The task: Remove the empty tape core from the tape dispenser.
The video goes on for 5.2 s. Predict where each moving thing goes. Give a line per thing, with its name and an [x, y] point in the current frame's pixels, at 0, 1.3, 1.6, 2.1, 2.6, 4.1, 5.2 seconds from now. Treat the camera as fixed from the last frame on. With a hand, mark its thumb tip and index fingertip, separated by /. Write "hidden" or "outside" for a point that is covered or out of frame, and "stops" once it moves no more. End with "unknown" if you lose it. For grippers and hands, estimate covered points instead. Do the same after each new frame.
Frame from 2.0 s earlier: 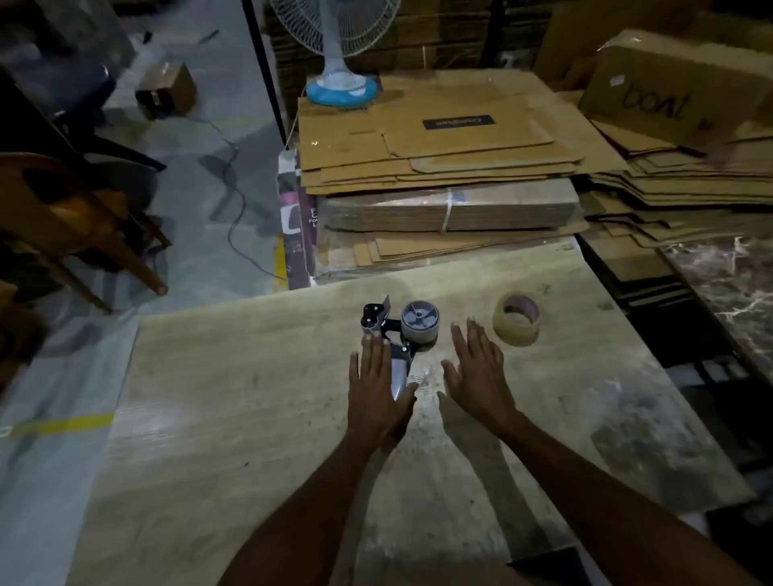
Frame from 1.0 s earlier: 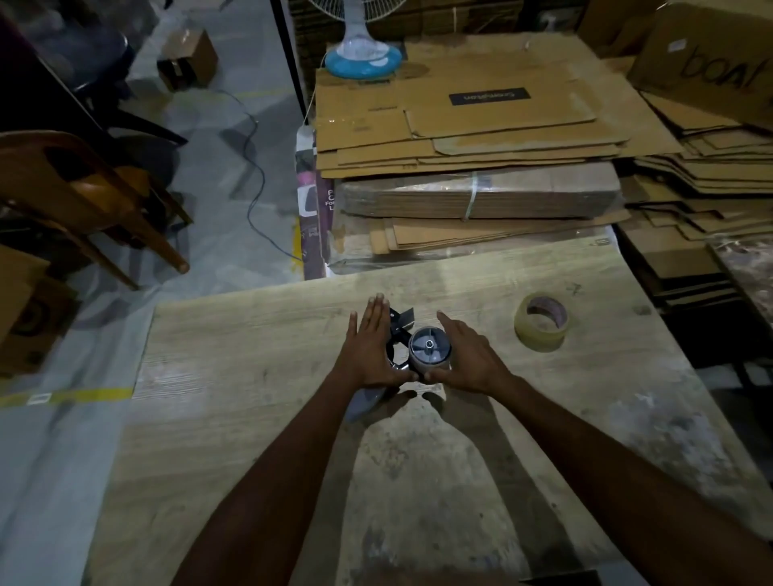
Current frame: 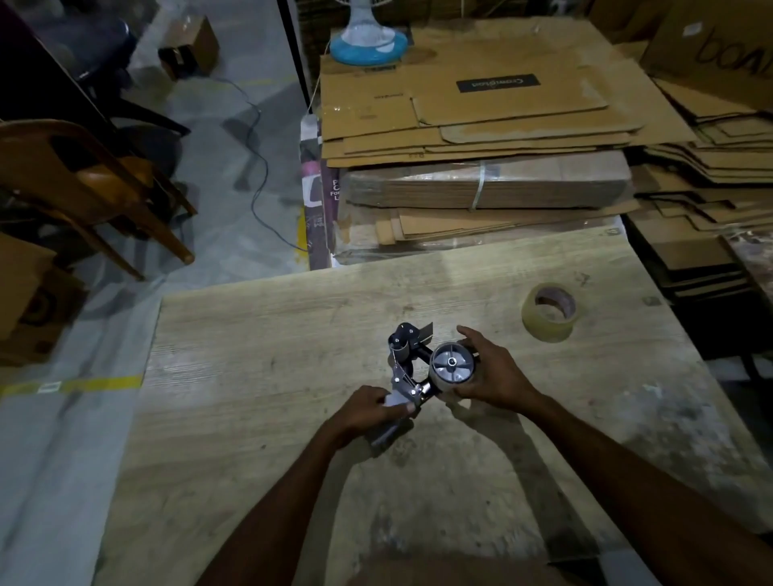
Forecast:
handheld tape dispenser: [414, 375] [433, 343] [438, 368] [445, 367] [445, 374] [453, 366] [436, 350]
empty tape core, red inside: [453, 366] [470, 342] [474, 372] [474, 369] [475, 371] [474, 364] [568, 349]
left hand: [413, 404]/[388, 416] [412, 359]/[404, 315] [425, 393]/[415, 348] [450, 387]/[441, 317] [434, 342]/[422, 318] [439, 327]/[427, 319] [420, 305]/[409, 295]
right hand: [451, 391]/[458, 329] [457, 364]/[474, 321] [467, 396]/[480, 359] [456, 390]/[480, 337] [457, 390]/[478, 339] [454, 380]/[469, 356] [556, 344]/[576, 339]

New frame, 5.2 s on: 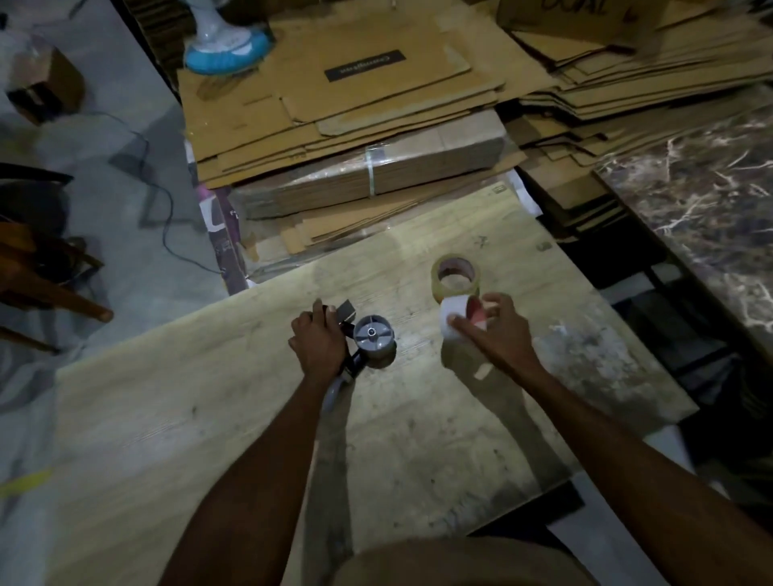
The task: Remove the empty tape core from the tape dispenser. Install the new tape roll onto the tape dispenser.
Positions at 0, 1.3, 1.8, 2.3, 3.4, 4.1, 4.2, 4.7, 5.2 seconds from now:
empty tape core, red inside: [463, 318] [484, 347] stops
yellowish clear tape roll: [455, 279] [453, 279] [416, 276] [390, 261] [391, 280] [385, 295] [380, 309] [372, 332] [369, 332]
left hand: [327, 311]/[316, 302] [337, 315]/[320, 297] [393, 288]/[388, 275] [365, 254]/[383, 261] [361, 277]/[365, 255] [331, 301]/[331, 297] [339, 319]/[325, 305] [359, 385]/[309, 321] [360, 382]/[311, 322]
right hand: [453, 316]/[474, 305] [434, 294]/[475, 246] [420, 253]/[417, 267] [393, 258]/[395, 259] [386, 307]/[397, 240] [374, 324]/[383, 267] [374, 341]/[370, 290] [379, 356]/[358, 305] [373, 361]/[354, 300]

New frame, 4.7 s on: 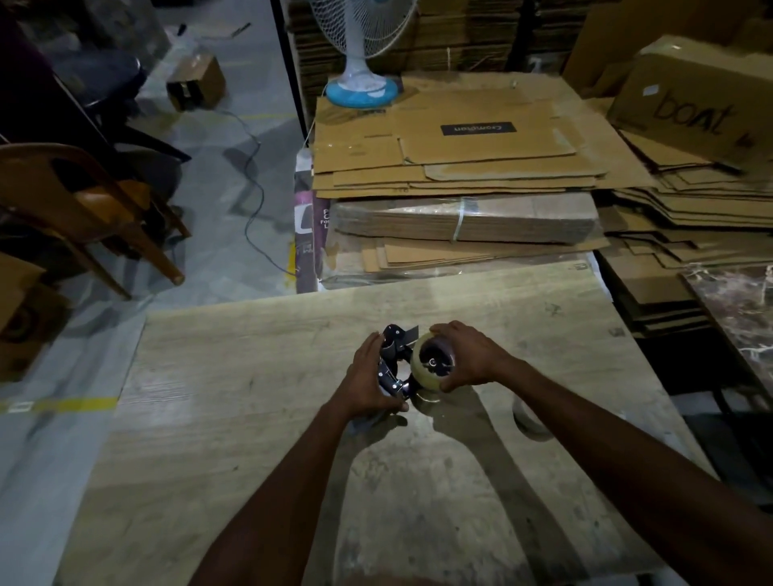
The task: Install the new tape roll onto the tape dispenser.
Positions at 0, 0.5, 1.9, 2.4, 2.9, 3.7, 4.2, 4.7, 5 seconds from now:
handheld tape dispenser: [396, 375] [399, 376] [399, 373] [397, 377] [397, 375] [398, 379] [395, 381] [401, 377] [419, 378]
yellowish clear tape roll: [435, 361] [430, 361] [426, 364] [425, 365] [428, 367] [431, 365] [429, 367] [438, 365] [455, 368]
left hand: [411, 407]/[379, 334] [412, 404]/[382, 335] [416, 397]/[388, 330] [403, 369]/[391, 329] [404, 368]/[391, 330] [393, 373]/[377, 340] [371, 363]/[379, 362] [375, 352]/[386, 366] [394, 338]/[409, 371]
right hand: [441, 385]/[432, 332] [433, 388]/[428, 327] [426, 389]/[427, 343] [416, 385]/[429, 331] [423, 390]/[430, 332] [416, 379]/[444, 334] [417, 378]/[427, 353] [395, 388]/[400, 385] [412, 369]/[420, 394]

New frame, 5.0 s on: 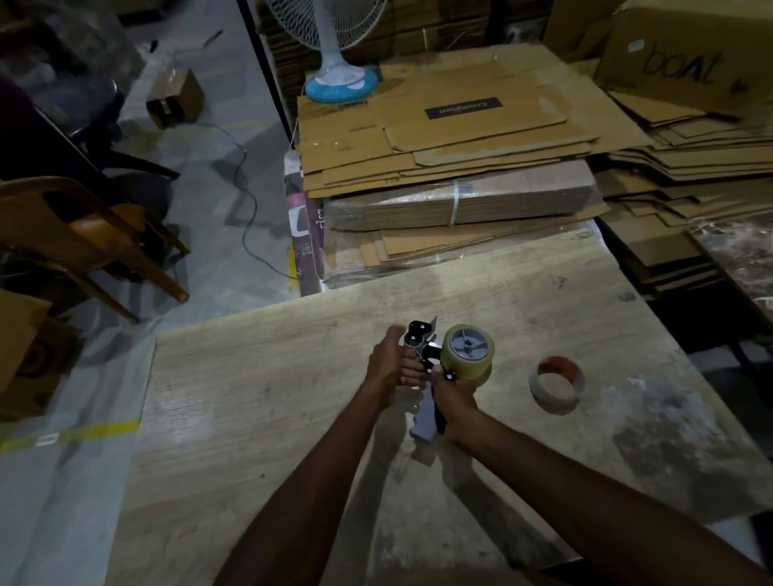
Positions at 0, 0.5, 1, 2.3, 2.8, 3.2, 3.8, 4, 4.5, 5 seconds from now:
handheld tape dispenser: [432, 366] [457, 344] [453, 334] [450, 314] [440, 344] [429, 360] stops
yellowish clear tape roll: [467, 352] [483, 333] [466, 322] [464, 303] [472, 331] [464, 340] [456, 356] stops
left hand: [403, 329]/[422, 360] [420, 325]/[424, 305] [434, 311]/[452, 301] [416, 290]/[412, 272] [427, 379]/[409, 323] [425, 410]/[411, 345] [409, 404]/[407, 338] [423, 368]/[422, 343] [441, 356]/[439, 347] [414, 330]/[417, 326]
right hand: [425, 358]/[435, 382] [473, 342]/[463, 348] [463, 324]/[449, 342] [469, 303]/[447, 320] [454, 344]/[466, 356] [434, 363]/[436, 374] [451, 386]/[460, 324] [447, 382]/[462, 323] [441, 372]/[461, 319] [443, 370]/[457, 336]

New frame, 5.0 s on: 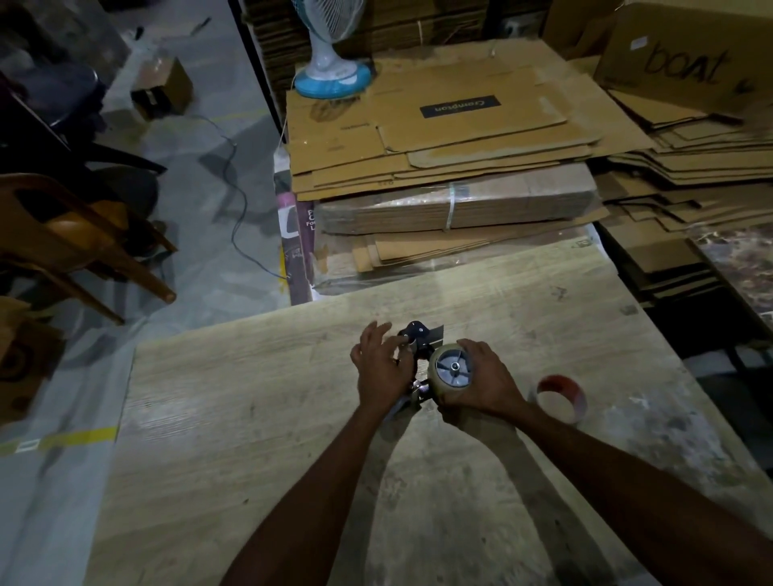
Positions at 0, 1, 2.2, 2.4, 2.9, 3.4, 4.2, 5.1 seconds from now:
handheld tape dispenser: [422, 373] [427, 326] [416, 313] [416, 309] [424, 302] [429, 304] [428, 312] [432, 307]
yellowish clear tape roll: [452, 371] [461, 333] [448, 315] [446, 317] [458, 318] [467, 325] [466, 334] [471, 327]
left hand: [408, 348]/[411, 343] [425, 349]/[398, 361] [410, 327]/[390, 344] [406, 319]/[388, 338] [419, 318]/[384, 335] [428, 325]/[400, 336] [422, 328]/[388, 340] [430, 330]/[385, 343]
right hand: [437, 390]/[453, 353] [442, 353]/[472, 304] [428, 320]/[448, 292] [425, 320]/[440, 289] [433, 310]/[444, 287] [453, 298]/[454, 312] [440, 319]/[450, 309] [453, 299]/[462, 302]

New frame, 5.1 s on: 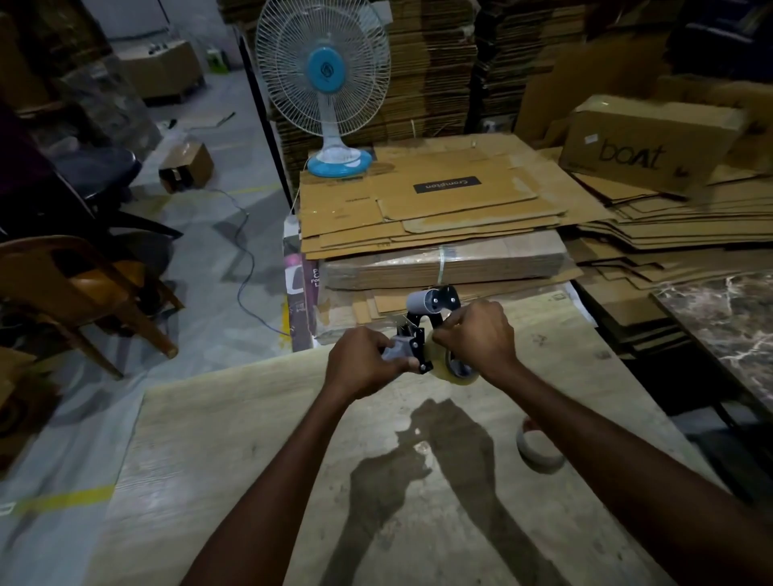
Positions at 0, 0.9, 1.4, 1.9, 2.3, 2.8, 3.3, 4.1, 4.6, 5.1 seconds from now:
handheld tape dispenser: [422, 341] [423, 366] [419, 444] [420, 449] [423, 446] [423, 445] [419, 445] [413, 444] stops
yellowish clear tape roll: [455, 359] [457, 381] [461, 456] [457, 453] [458, 454] [458, 447] [451, 444] [446, 441] [440, 440] [440, 439]
left hand: [420, 360]/[382, 369] [423, 385]/[396, 399] [413, 458]/[392, 479] [424, 441]/[411, 443] [419, 438]/[418, 436] [417, 437]/[423, 438] [407, 435]/[407, 439] [403, 436]/[410, 439] [412, 469]/[383, 460] [410, 434]/[392, 478]
right hand: [439, 335]/[447, 338] [436, 352]/[442, 366] [435, 434]/[440, 437] [431, 433]/[434, 442] [430, 431]/[436, 442] [438, 415]/[441, 406] [438, 470]/[449, 420] [433, 467]/[442, 412] [427, 472]/[440, 406] [427, 471]/[439, 417]

